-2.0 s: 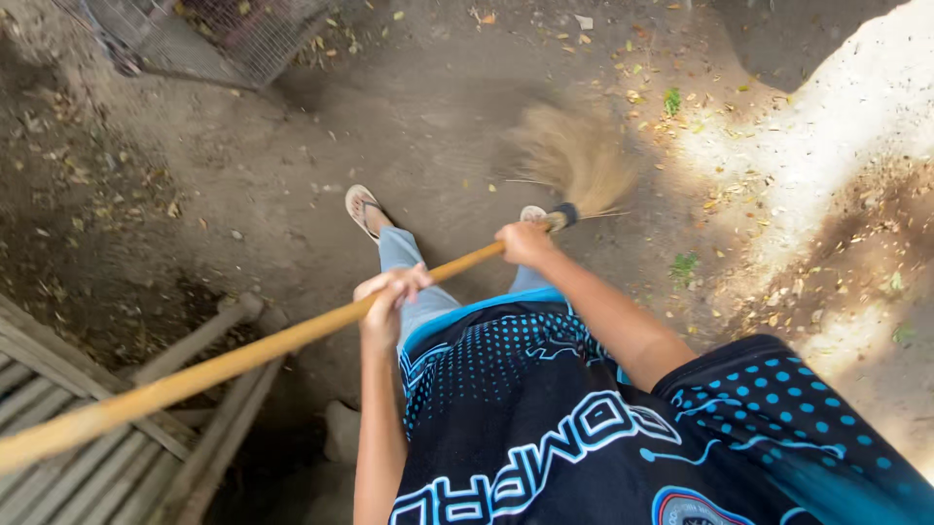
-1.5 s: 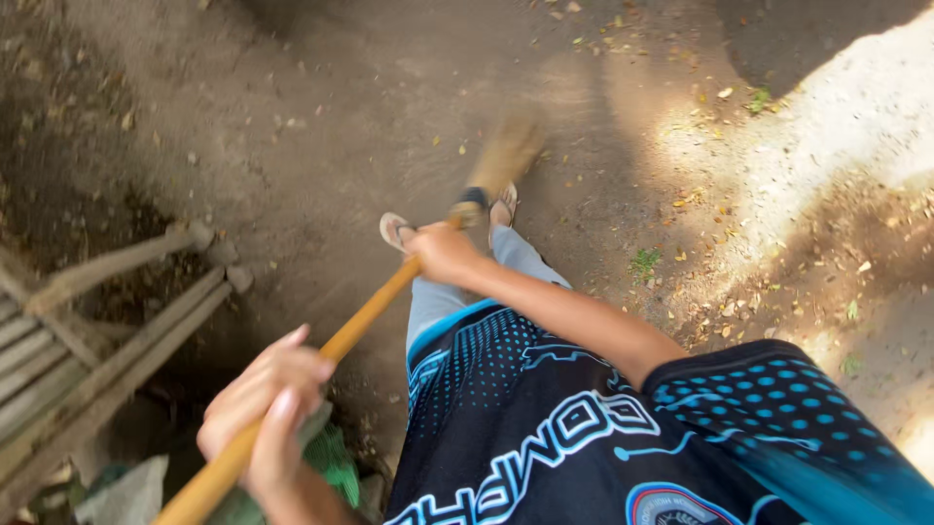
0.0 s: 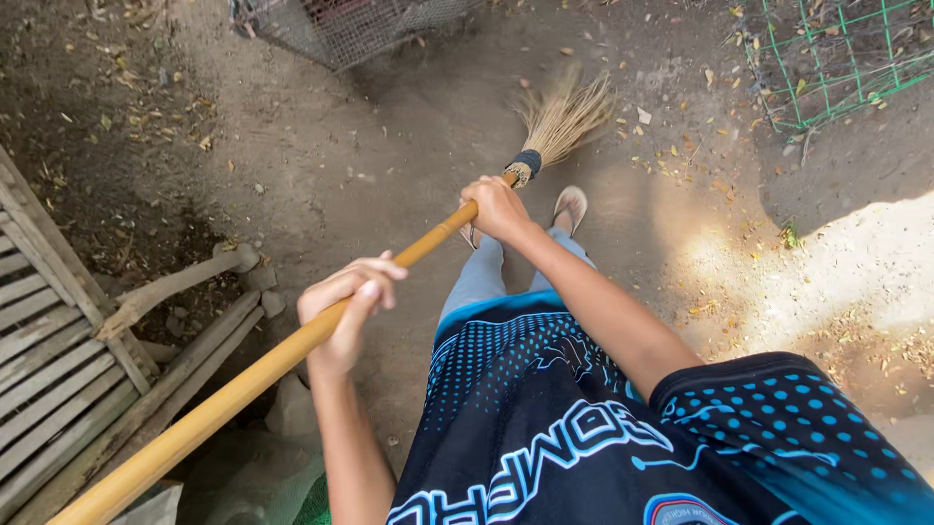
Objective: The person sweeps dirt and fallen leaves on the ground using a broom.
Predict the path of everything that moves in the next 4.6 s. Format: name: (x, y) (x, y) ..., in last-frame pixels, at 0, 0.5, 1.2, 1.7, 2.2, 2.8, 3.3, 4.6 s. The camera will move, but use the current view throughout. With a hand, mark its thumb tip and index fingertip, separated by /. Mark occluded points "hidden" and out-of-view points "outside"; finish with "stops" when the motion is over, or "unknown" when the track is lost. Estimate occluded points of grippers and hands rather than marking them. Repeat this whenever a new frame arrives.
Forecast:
long-handled straw broom: (435, 238) (584, 220) (600, 217) (602, 81) outside outside outside outside
left hand: (375, 283)/(373, 311) (631, 204)/(624, 218) (627, 208)/(612, 231) (653, 27)/(619, 69) outside outside outside outside
right hand: (464, 207)/(468, 208) (580, 227)/(581, 222) (597, 220)/(598, 216) (589, 107)/(591, 99) (517, 42)/(529, 35) outside outside outside

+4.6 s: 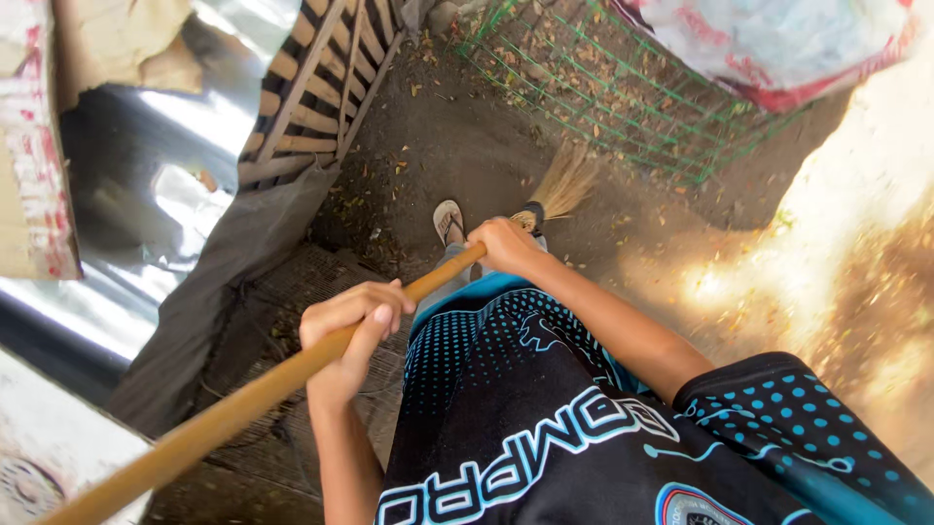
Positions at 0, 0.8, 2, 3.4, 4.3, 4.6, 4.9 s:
long-handled straw broom: (441, 274) (555, 309) (535, 265) (668, 279) (702, 287) (586, 274) (714, 289)
left hand: (391, 304)/(391, 326) (596, 386)/(622, 392) (591, 318)/(604, 313) (760, 357)/(758, 339) (836, 366)/(847, 342) (670, 328)/(661, 318) (855, 362)/(861, 337)
right hand: (472, 251)/(484, 252) (525, 253)/(520, 256) (490, 240)/(483, 233) (613, 250)/(597, 243) (626, 258)/(616, 257) (533, 256)/(524, 253) (631, 260)/(615, 257)

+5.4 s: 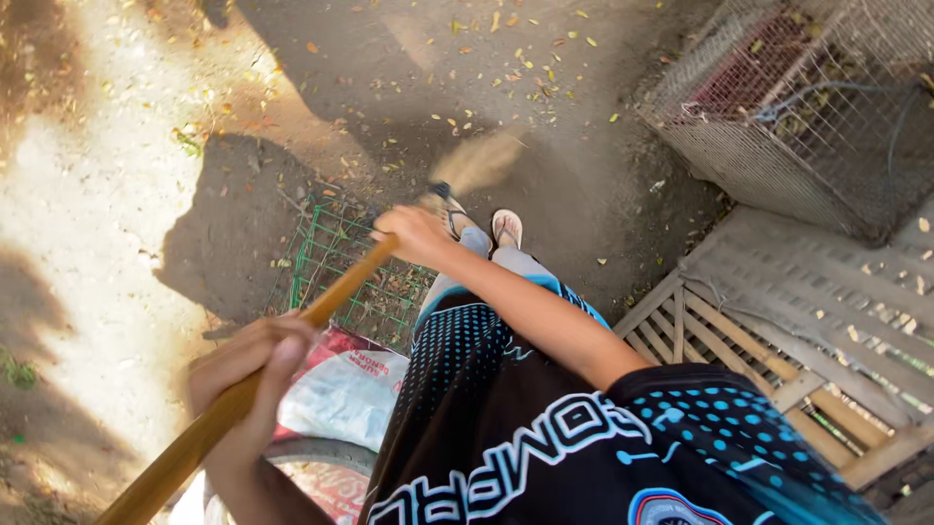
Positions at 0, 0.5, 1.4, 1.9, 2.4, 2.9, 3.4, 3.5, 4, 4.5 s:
long-handled straw broom: (350, 283) (497, 231) (413, 211) (466, 184) (277, 359) (300, 343) (412, 76) (462, 16) (222, 143) (329, 121)
left hand: (289, 338)/(300, 350) (449, 242)/(461, 247) (392, 251)/(403, 269) (387, 205)/(409, 205) (155, 480)/(191, 479) (195, 441)/(213, 430) (329, 106)/(341, 102) (375, 19)/(389, 21) (93, 97)/(122, 135) (191, 141)/(223, 145)
right hand: (378, 241)/(390, 239) (534, 215)/(527, 215) (415, 173)/(426, 164) (504, 166)/(513, 163) (319, 296)/(329, 283) (338, 287)/(347, 277) (448, 65)/(463, 54) (499, 12)/(507, 4) (256, 154)/(267, 129) (396, 97)/(393, 96)

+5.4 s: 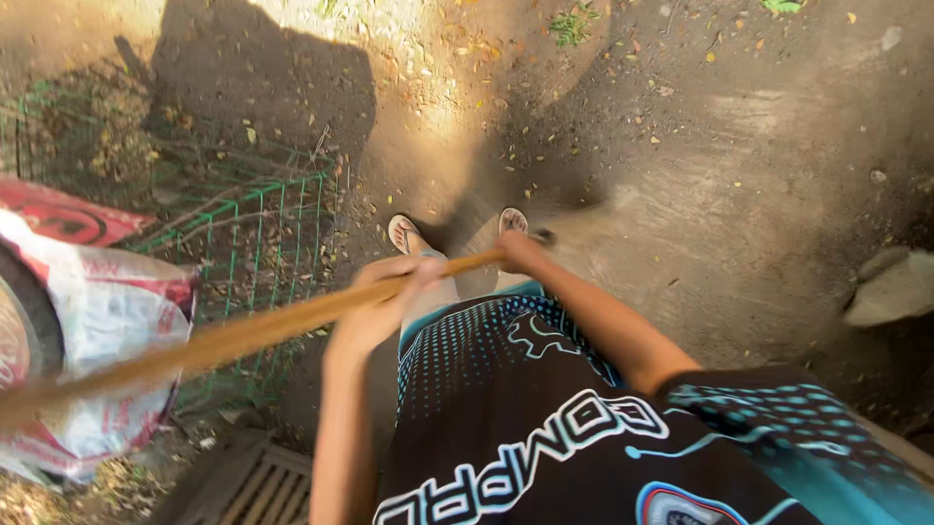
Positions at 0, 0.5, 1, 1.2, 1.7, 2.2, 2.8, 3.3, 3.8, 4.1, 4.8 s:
long-handled straw broom: (464, 264) (457, 257) (349, 216) (310, 210) (649, 188) (545, 144) (496, 82) (750, 11) outside outside outside
left hand: (430, 271)/(437, 276) (409, 279)/(419, 283) (280, 239)/(293, 250) (191, 249)/(212, 281) (665, 159)/(658, 166) (540, 125)/(545, 157) (512, 36)/(519, 44) outside outside outside outside
right hand: (497, 261)/(496, 257) (492, 247)/(495, 236) (390, 185)/(396, 186) (354, 174)/(374, 173) (655, 203)/(654, 201) (555, 146)/(550, 136) (495, 89)/(495, 90) (728, 60)/(732, 55) (644, 34)/(637, 36) (777, 7)/(774, 5) (605, 16)/(605, 10)

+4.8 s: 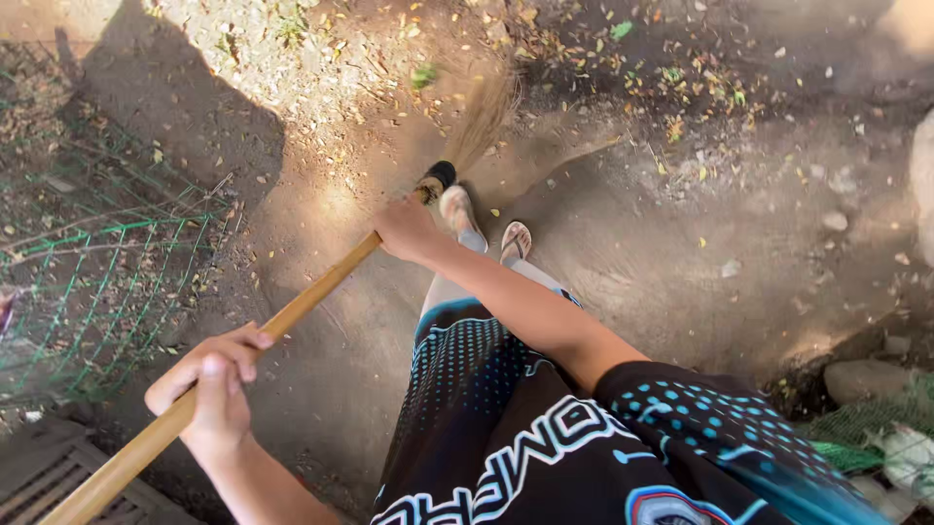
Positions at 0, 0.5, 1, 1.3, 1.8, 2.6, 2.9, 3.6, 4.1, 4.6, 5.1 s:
long-handled straw broom: (324, 286) (433, 251) (268, 261) (304, 258) (416, 221) (629, 184) (615, 175) (766, 153) (820, 137) (723, 129) (821, 79)
left hand: (219, 349)/(246, 367) (374, 255)/(384, 257) (119, 270)/(145, 281) (188, 269)/(205, 263) (337, 241)/(340, 243) (696, 110)/(667, 144) (642, 130)/(640, 140) (816, 105)/(804, 111) outside/(928, 121) (836, 91)/(824, 115) (906, 18)/(885, 39)
right hand: (388, 238)/(391, 233) (482, 235)/(482, 235) (346, 237)/(361, 244) (373, 250)/(378, 245) (452, 206)/(463, 205) (610, 196)/(619, 205) (615, 195)/(616, 196) (733, 174)/(742, 180) (763, 163)/(748, 147) (674, 131)/(676, 134) (767, 90)/(774, 87)

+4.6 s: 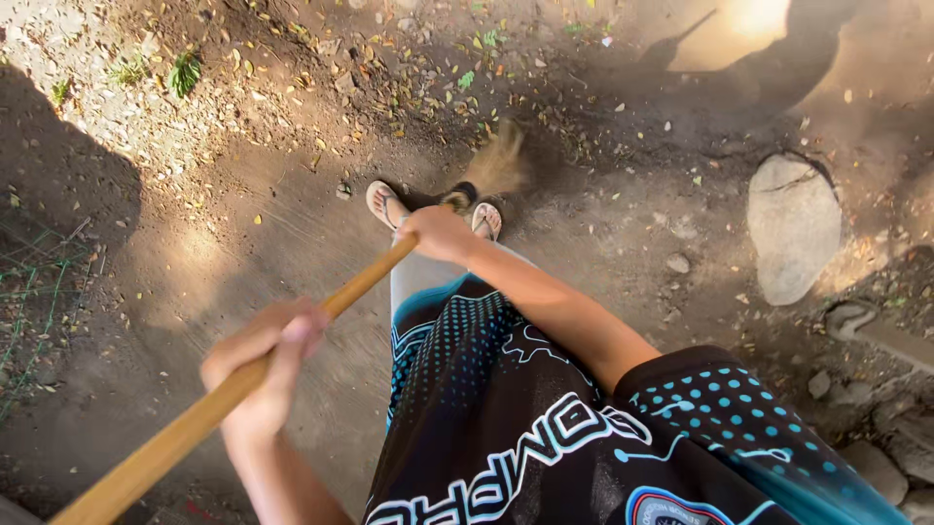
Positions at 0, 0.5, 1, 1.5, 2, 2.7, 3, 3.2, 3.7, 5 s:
long-handled straw broom: (369, 276) (495, 212) (329, 166) (409, 125) (392, 186) (361, 229) (368, 234) (362, 238) (418, 250) (100, 331)
left hand: (297, 323)/(309, 333) (447, 217)/(449, 226) (213, 143)/(220, 163) (349, 76)/(348, 111) (369, 166)/(378, 171) (342, 224)/(342, 213) (349, 232)/(363, 239) (350, 244)/(370, 257) (388, 265)/(391, 278) outside
right hand: (403, 240)/(411, 239) (510, 191)/(518, 188) (377, 166)/(399, 170) (439, 139)/(447, 135) (467, 204)/(477, 194) (439, 158)/(463, 174) (391, 231)/(387, 209) (384, 227)/(393, 228) (441, 247)/(447, 242) (177, 291)/(202, 289)

